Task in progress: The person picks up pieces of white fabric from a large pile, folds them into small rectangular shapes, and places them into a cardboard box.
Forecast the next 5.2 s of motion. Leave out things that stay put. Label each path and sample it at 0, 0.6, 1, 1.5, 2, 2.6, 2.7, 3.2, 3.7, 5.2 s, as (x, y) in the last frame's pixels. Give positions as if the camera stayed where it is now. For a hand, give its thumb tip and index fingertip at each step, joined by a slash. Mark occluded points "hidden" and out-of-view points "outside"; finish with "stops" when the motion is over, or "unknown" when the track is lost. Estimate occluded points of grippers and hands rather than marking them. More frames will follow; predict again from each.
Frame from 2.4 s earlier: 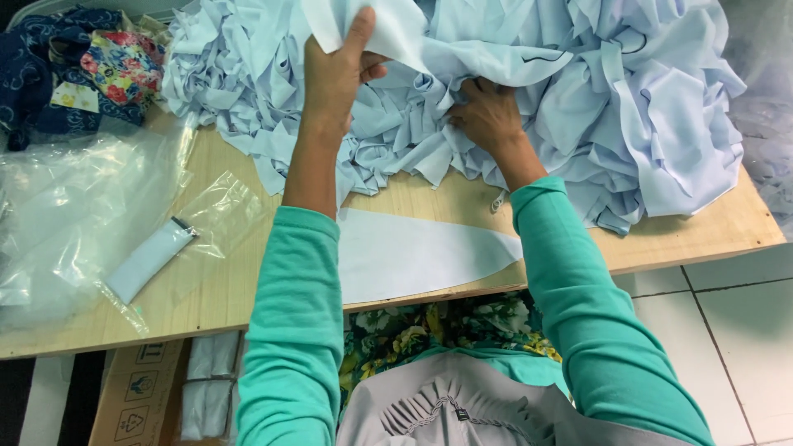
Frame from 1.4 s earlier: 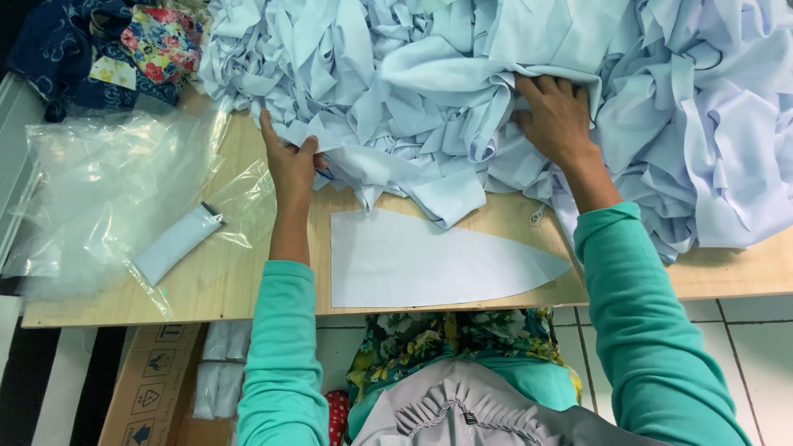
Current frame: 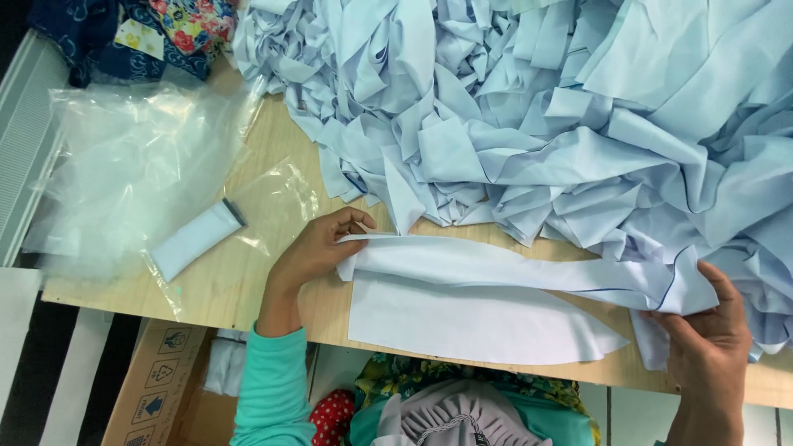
white fabric piece with curved blue line: (520, 269) (519, 272) (520, 274) (496, 272) (477, 302) (464, 311) (464, 315) (465, 321) (490, 332) (443, 269)
left hand: (362, 241)/(372, 230) (366, 236)/(363, 210) (366, 242)/(369, 218) (354, 250)/(357, 219) (348, 280)/(365, 271) (333, 323)/(351, 327) (330, 323)/(351, 330) (333, 331)/(347, 332) (326, 337)/(351, 330) (441, 279)/(466, 271)
right hand: (661, 314)/(700, 265) (714, 340)/(699, 330) (715, 305)/(732, 290) (569, 285)/(573, 275) (596, 331)/(579, 323) (607, 333)/(587, 326) (607, 332)/(585, 326) (603, 333)/(582, 323) (641, 358)/(612, 342) (499, 288)/(489, 271)

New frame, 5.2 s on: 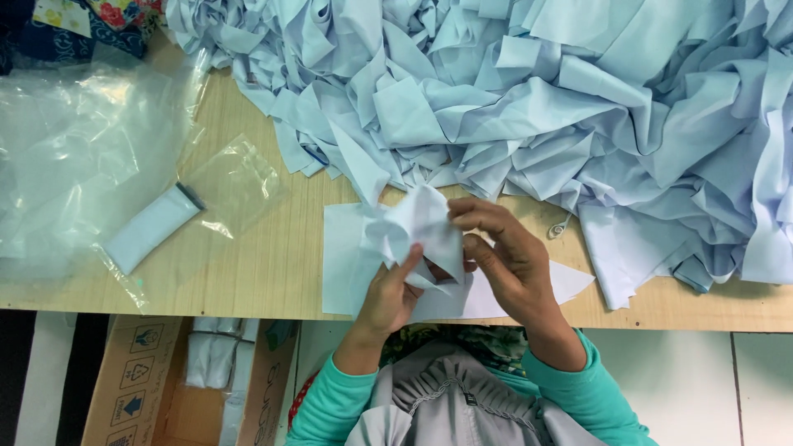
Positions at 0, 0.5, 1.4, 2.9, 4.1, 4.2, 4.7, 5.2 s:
white fabric piece with curved blue line: (415, 229) (426, 255) (477, 231) (436, 265) (435, 234) (441, 242) (423, 252) (390, 253)
left hand: (415, 241)/(439, 232) (449, 310)/(474, 317) (375, 246)/(379, 240) (332, 263)/(330, 256) (334, 215)/(326, 216) (331, 228)/(324, 231) (308, 251)/(301, 236) (265, 267)/(260, 274)
right hand: (470, 240)/(458, 224) (441, 296)/(419, 266) (616, 189)/(600, 201) (566, 262)/(561, 255) (556, 214)/(559, 193) (555, 216)/(558, 194) (524, 222)/(522, 199) (498, 261)/(488, 226)

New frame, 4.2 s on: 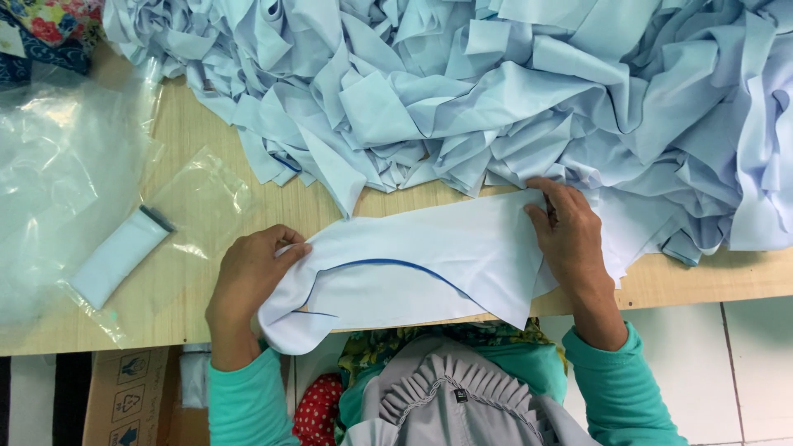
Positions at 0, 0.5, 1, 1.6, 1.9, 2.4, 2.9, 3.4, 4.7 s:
white fabric piece with curved blue line: (421, 245) (404, 258) (369, 264) (361, 262) (362, 267) (382, 265) (398, 264) (406, 259) (407, 267)
left hand: (307, 243)/(300, 246) (284, 270)/(276, 253) (241, 292)/(237, 299) (231, 311)/(225, 290) (206, 339)/(207, 314) (254, 306)/(256, 278) (279, 259)/(273, 235) (308, 271)/(305, 265) (283, 266)/(286, 248)
right hand: (535, 207)/(535, 185) (504, 217)/(499, 194) (481, 260)/(467, 225) (485, 259)/(472, 221) (485, 259)/(473, 222) (483, 259)/(472, 222) (483, 253)/(476, 224) (385, 294)/(360, 287) (526, 228)/(519, 205)

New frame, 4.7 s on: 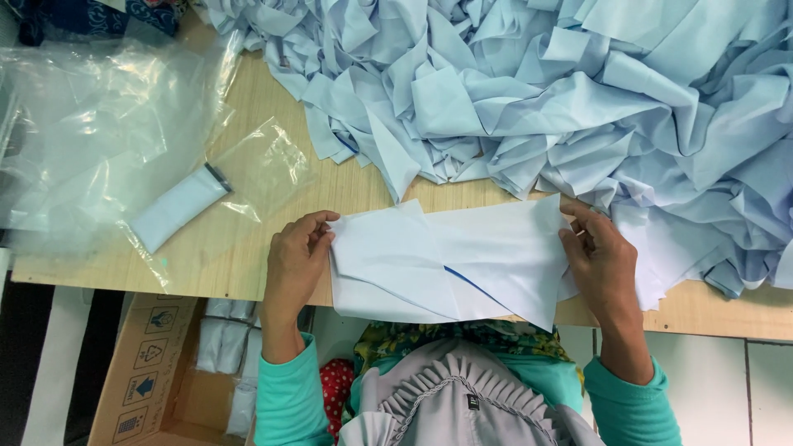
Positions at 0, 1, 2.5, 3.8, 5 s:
white fabric piece with curved blue line: (449, 254) (446, 255) (443, 261) (478, 270) (450, 258)
white fabric scrap with notched edge: (663, 254) (663, 254) (663, 254) (675, 243) (736, 214)
left hand: (330, 236)/(335, 219) (337, 250)/(340, 231) (424, 298)/(424, 248) (564, 258)/(581, 230) (606, 176)/(610, 169)
right hand: (571, 234)/(567, 210) (544, 286)/(540, 265) (505, 253)/(514, 208) (673, 248)/(677, 223) (729, 233)/(719, 205)

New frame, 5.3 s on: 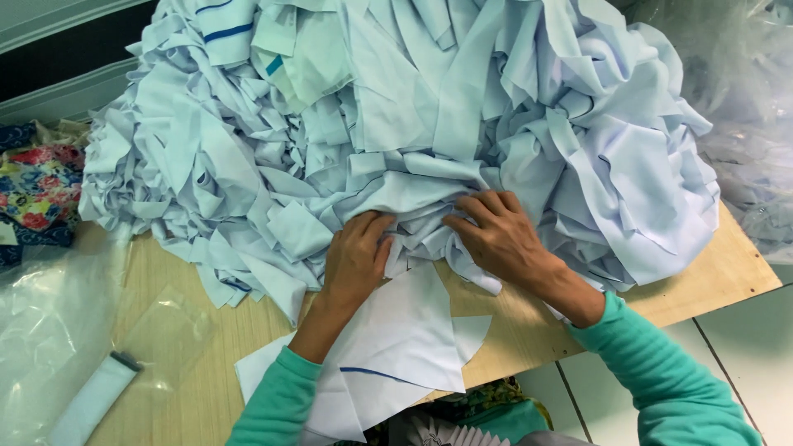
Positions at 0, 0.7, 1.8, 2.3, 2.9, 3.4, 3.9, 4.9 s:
narrow white fabric strip: hidden hidden hidden hidden hidden hidden (414, 248) (382, 266)
long white fabric piece with thin dark edge: (409, 192) hidden hidden hidden hidden (451, 201) stops
left hand: (389, 237)/(392, 218) (370, 221)/(369, 195) (385, 235)/(384, 203) (389, 233)/(381, 193) (397, 238)/(398, 230) (419, 261)/(420, 246) (407, 256)/(408, 254) (384, 262)/(399, 268)
right hand: (458, 219)/(451, 220) (503, 172)/(487, 168) (477, 204)/(471, 194) (504, 163)/(501, 167) (472, 172)/(467, 167) (548, 144)/(536, 160) (540, 144)/(531, 145) (398, 281)/(385, 257)

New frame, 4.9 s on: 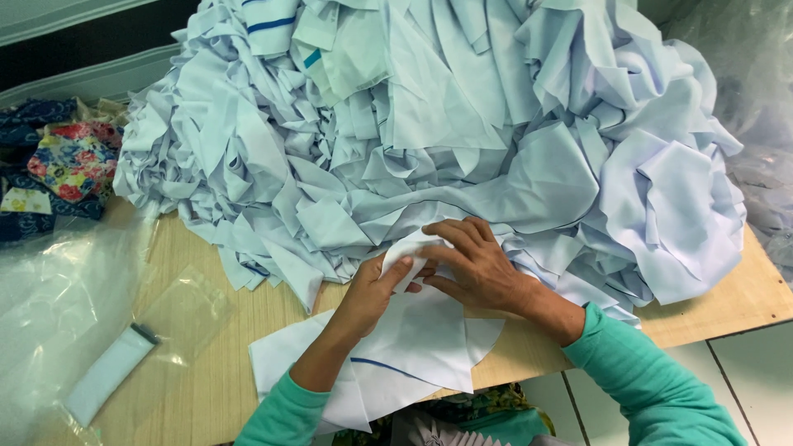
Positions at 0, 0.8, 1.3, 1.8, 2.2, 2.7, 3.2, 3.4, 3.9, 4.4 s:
narrow white fabric strip: (409, 258) (362, 383) (364, 382) (357, 372) (369, 374) stops
left hand: (412, 253)/(425, 260) (302, 421)/(321, 436) (298, 410)/outside (284, 401)/(283, 443) (287, 404)/(289, 445) (288, 404)/outside (270, 411)/(268, 436) (252, 421)/(244, 414) (333, 417)/(327, 407) (320, 431)/(325, 408)
right hand: (424, 273)/(415, 248) (437, 347)/(421, 344) (436, 368)/(418, 366) (435, 350)/(414, 352) (438, 360)/(421, 358) (456, 353)/(440, 353) (448, 364)/(439, 336) (436, 377)/(431, 341) (418, 414)/(401, 378) (416, 400)/(402, 373)

